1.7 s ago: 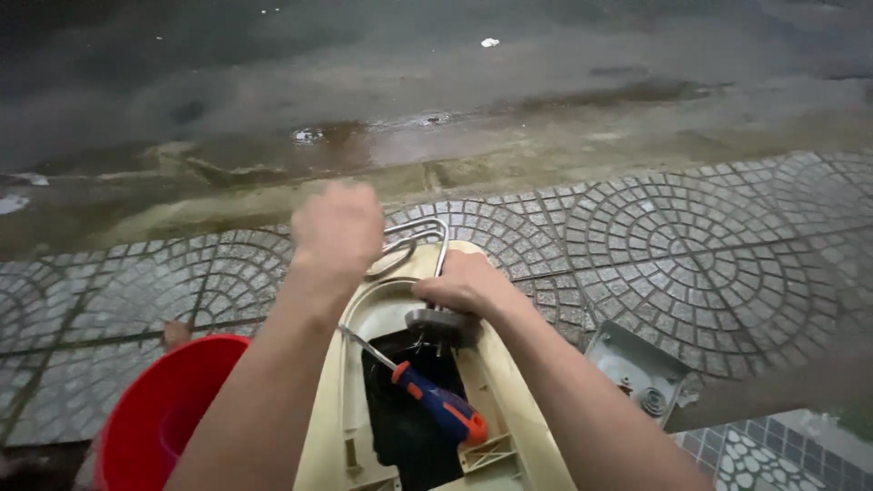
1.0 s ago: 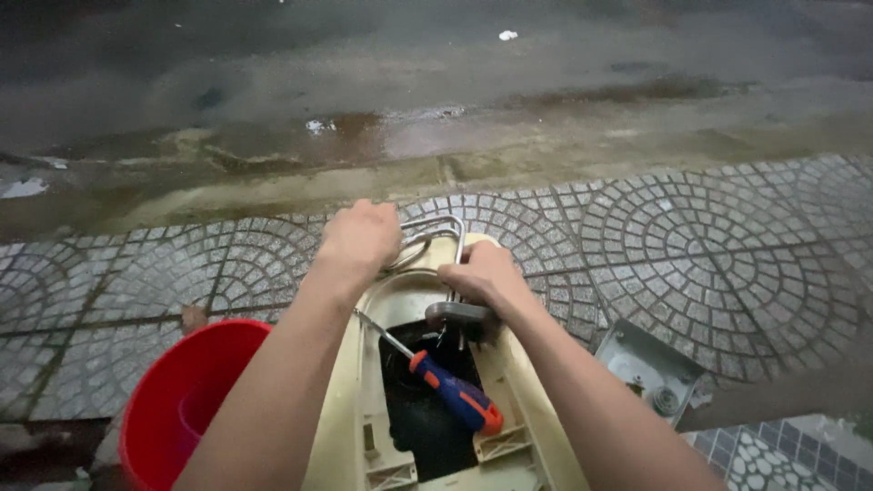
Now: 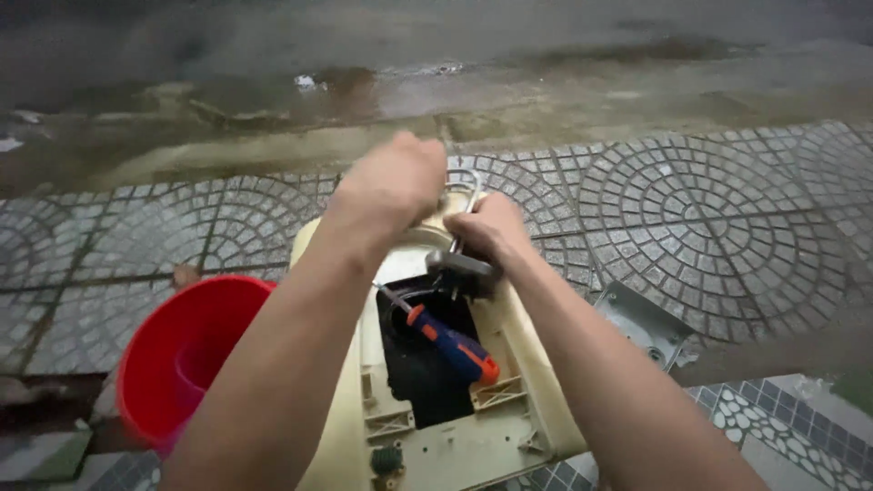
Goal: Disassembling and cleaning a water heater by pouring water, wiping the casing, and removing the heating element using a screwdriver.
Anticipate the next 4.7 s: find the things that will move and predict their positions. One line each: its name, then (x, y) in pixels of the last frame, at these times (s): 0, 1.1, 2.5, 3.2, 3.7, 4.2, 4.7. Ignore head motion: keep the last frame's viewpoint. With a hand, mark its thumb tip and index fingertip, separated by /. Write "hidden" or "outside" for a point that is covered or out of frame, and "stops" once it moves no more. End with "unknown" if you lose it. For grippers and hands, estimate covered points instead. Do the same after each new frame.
gray scouring pad: hidden (430, 183) (389, 159) (489, 180) (403, 163) (443, 190) (445, 157)
left hand: (421, 179)/(426, 200) (470, 211)/(440, 207) (381, 162)/(389, 145) (508, 184)/(522, 191) (434, 148)/(428, 155) (433, 187)/(436, 189) (437, 157)/(451, 132)
right hand: (446, 227)/(459, 233) (464, 210)/(464, 228) (446, 225)/(459, 241) (446, 228)/(460, 247) (451, 223)/(460, 243) (448, 223)/(461, 242) (444, 214)/(455, 235)

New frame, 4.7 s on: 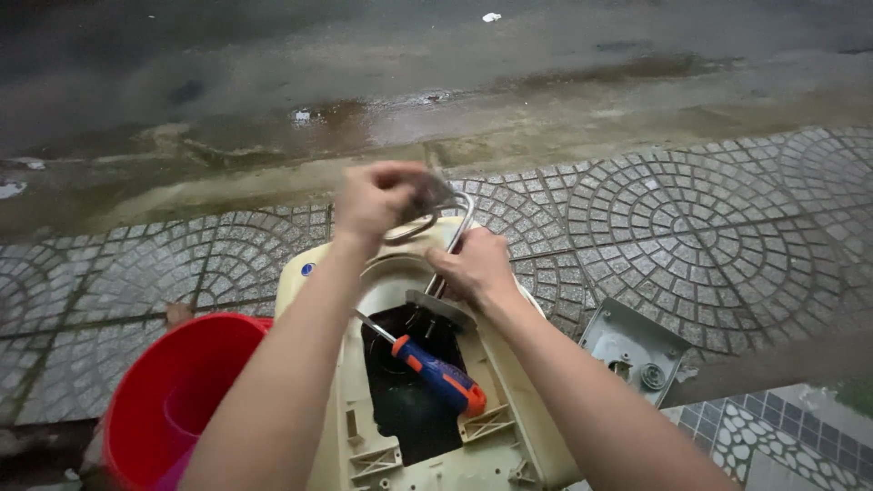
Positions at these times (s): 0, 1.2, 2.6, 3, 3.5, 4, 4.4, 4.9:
looped metal heating element with oval flange: (447, 247) (446, 251) (453, 229) (459, 239) (458, 244) (448, 237) (453, 245) (447, 249)
gray scouring pad: (420, 191) (419, 220) (514, 161) (486, 181) (453, 205) (439, 238) (426, 234) (421, 238)
left hand: (412, 192)/(424, 167) (399, 219)/(407, 224) (442, 156)/(439, 152) (441, 100)/(439, 92) (443, 212)/(443, 210) (431, 243)/(426, 257) (404, 228)/(407, 244) (392, 232)/(405, 242)
right hand: (423, 247)/(436, 266) (419, 248)/(441, 273) (434, 240)/(448, 257) (434, 251)/(453, 271) (430, 249)/(443, 269) (436, 247)/(452, 265) (430, 255)/(444, 273) (430, 256)/(444, 271)

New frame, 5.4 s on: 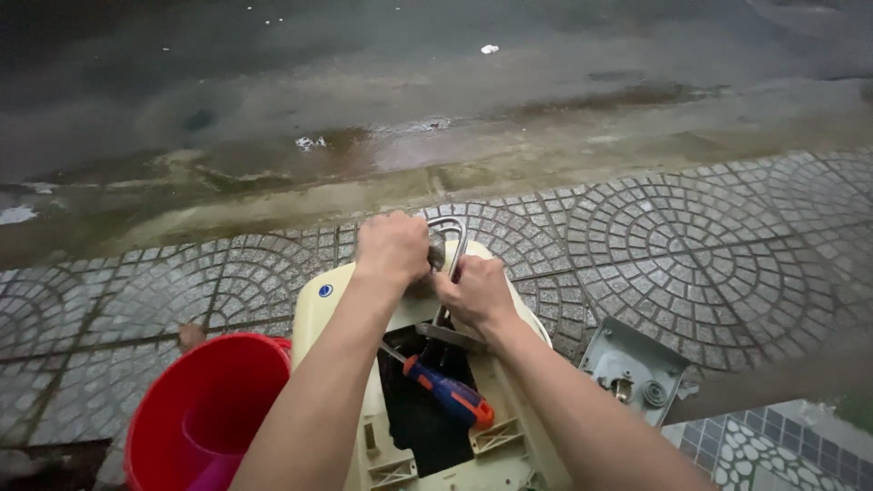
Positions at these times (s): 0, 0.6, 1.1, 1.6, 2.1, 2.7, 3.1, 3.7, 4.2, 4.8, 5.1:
looped metal heating element with oval flange: (449, 270) (450, 273) (450, 272) (450, 272) (448, 273) (446, 270) (444, 263) (447, 264) (456, 273) (452, 274) (436, 287)
gray scouring pad: (432, 252) (436, 251) (436, 257) (435, 255) (436, 254) (433, 238) (454, 245) (452, 276) (450, 302) (450, 309) (421, 301)
left hand: (419, 241)/(415, 245) (417, 249)/(414, 253) (418, 243)/(417, 249) (413, 249)/(413, 257) (413, 246)/(412, 260) (423, 255)/(416, 252) (454, 263)/(456, 293) (479, 269)/(475, 278) (417, 304)/(424, 303) (424, 309)/(427, 309) (405, 278)/(410, 283)
right hand: (434, 276)/(448, 292) (433, 276)/(449, 293) (440, 274)/(450, 291) (434, 275)/(447, 292) (433, 277)/(445, 294) (427, 275)/(448, 290) (452, 261)/(456, 283) (466, 252)/(466, 253) (476, 253)/(472, 250) (453, 268)/(459, 247) (432, 299)/(445, 299)

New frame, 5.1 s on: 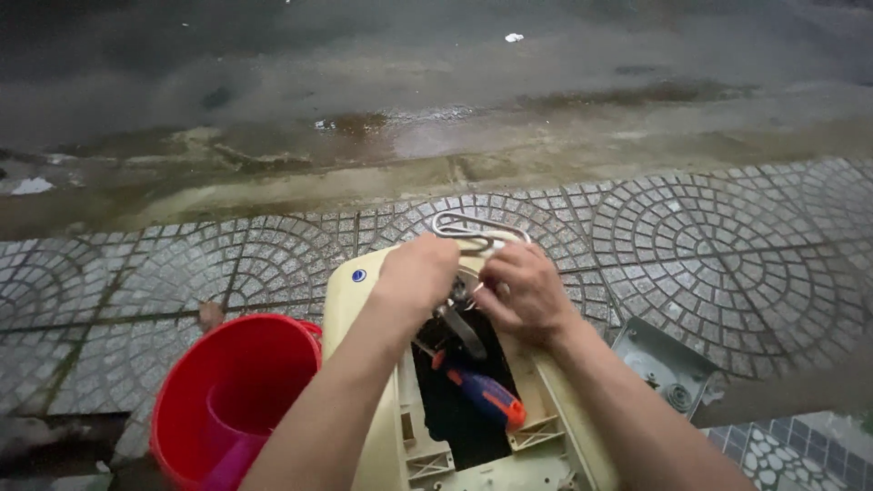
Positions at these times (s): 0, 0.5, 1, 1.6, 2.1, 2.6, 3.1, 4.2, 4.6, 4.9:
looped metal heating element with oval flange: (475, 276) (495, 252) (481, 258) (481, 254) stops
gray scouring pad: (457, 289) (436, 206) (444, 227) (465, 268) (465, 270) (448, 262) (462, 273) (432, 234) (464, 248) (460, 249)
left hand: (442, 265)/(446, 270) (419, 213)/(418, 189) (452, 240)/(455, 234) (459, 252)/(460, 264) (454, 253)/(456, 274) (434, 253)/(446, 242) (454, 268)/(463, 264) (410, 220)/(414, 219) (461, 254)/(464, 246) (445, 249)/(453, 239)
right hand: (471, 288)/(483, 288) (495, 277)/(495, 247) (473, 297)/(464, 254) (471, 285)/(470, 246) (472, 292)/(472, 253) (481, 295)/(476, 252) stops

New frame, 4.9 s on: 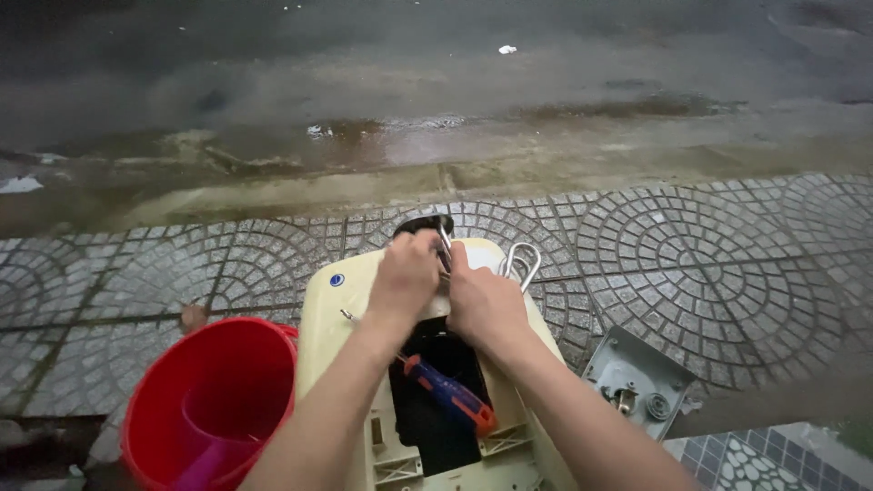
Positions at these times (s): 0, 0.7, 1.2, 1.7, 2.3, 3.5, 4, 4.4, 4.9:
looped metal heating element with oval flange: (461, 258) (468, 256) (472, 254) (475, 253) (476, 253) (454, 270) (439, 282) (433, 275) (449, 262)
gray scouring pad: (441, 256) (445, 252) (440, 252) (438, 246) (456, 259) (435, 250) (421, 245) (422, 259) (449, 287)
left hand: (425, 256)/(434, 247) (434, 247)/(444, 244) (443, 254)/(442, 241) (451, 281)/(466, 272) (458, 279)/(468, 286) (419, 256)/(420, 258) (411, 256)/(412, 250) (410, 269)/(412, 269) (444, 296)/(426, 285)
right hand: (458, 307)/(456, 261) (453, 300)/(464, 255) (456, 297)/(464, 254) (450, 288)/(468, 260) (447, 294)/(468, 263) (439, 316)/(446, 286) (420, 329)/(436, 281) (422, 318)/(426, 277) (432, 300)/(453, 292)

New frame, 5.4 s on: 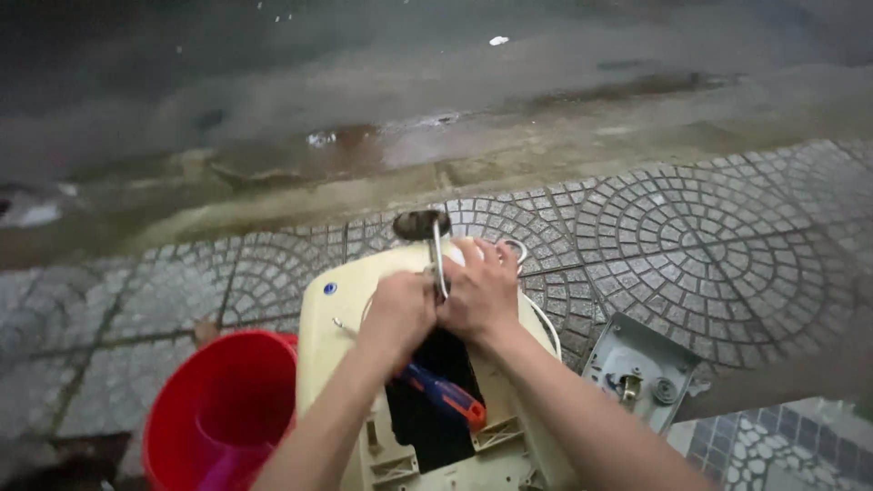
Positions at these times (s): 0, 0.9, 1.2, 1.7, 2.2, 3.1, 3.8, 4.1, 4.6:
looped metal heating element with oval flange: (443, 262) (422, 257) (421, 252) (445, 254) (438, 252) stops
gray scouring pad: (432, 281) (417, 265) (424, 251) (433, 232) (439, 261) (440, 276) (439, 264) (439, 260) (438, 251)
left hand: (435, 291)/(428, 305) (414, 286)/(416, 289) (419, 276)/(425, 271) (431, 239)/(440, 242) (438, 256)/(439, 262) (436, 270)/(437, 275) (440, 295)/(444, 293) (433, 247)/(428, 253) (425, 241)/(420, 258)
right hand: (435, 297)/(441, 266) (422, 270)/(429, 260) (421, 279)/(428, 244) (409, 316)/(445, 238) (426, 300)/(443, 259) (429, 295)/(451, 235) (429, 290)/(447, 250) (421, 301)/(435, 276) (418, 300)/(436, 281)

